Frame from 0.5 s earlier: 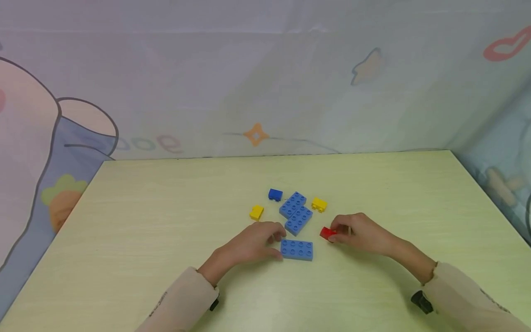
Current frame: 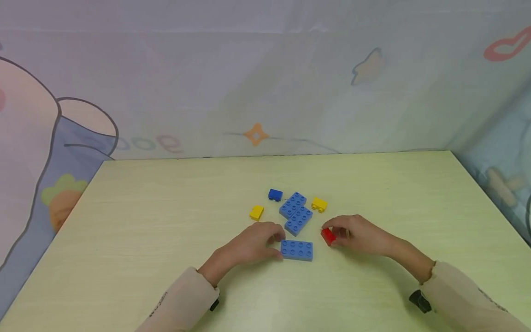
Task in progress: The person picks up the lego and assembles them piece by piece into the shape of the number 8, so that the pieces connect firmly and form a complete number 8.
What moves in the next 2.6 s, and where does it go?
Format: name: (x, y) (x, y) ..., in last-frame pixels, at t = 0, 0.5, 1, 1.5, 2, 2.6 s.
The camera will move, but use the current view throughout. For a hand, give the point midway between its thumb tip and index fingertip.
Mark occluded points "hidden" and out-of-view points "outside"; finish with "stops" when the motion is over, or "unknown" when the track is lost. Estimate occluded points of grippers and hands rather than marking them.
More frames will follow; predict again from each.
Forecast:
small red lego brick: (329, 237) (321, 239) (311, 245) stops
right hand: (322, 233) (315, 237) (304, 243) stops

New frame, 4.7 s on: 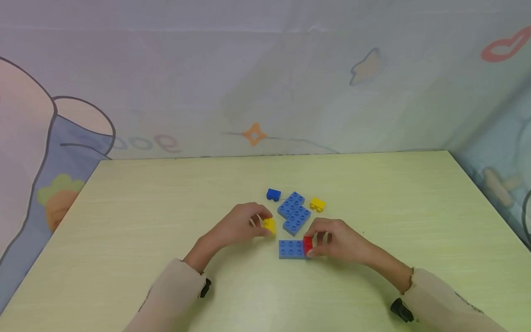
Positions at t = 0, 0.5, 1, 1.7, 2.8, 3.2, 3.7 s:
small yellow lego brick: (270, 225) (279, 242) (281, 243) (282, 243) (283, 243) (283, 243) hidden
left hand: (269, 224) (282, 239) stops

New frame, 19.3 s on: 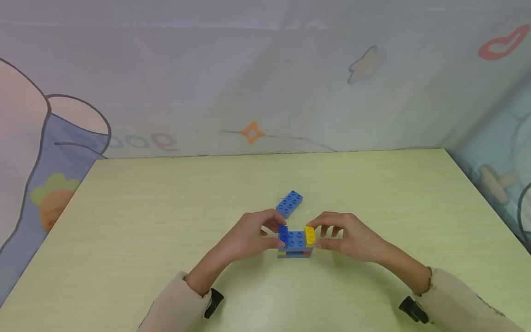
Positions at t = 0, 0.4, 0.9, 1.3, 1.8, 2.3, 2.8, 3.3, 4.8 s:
light blue 2x4 lego plate: (289, 204) (289, 204) (289, 204) (289, 204) (289, 204) (289, 204) (289, 204) (294, 205) (301, 216)
right hand: (306, 232) (306, 232) (305, 232) (306, 232) (306, 209) (300, 201) (297, 202) (300, 206) (309, 216)

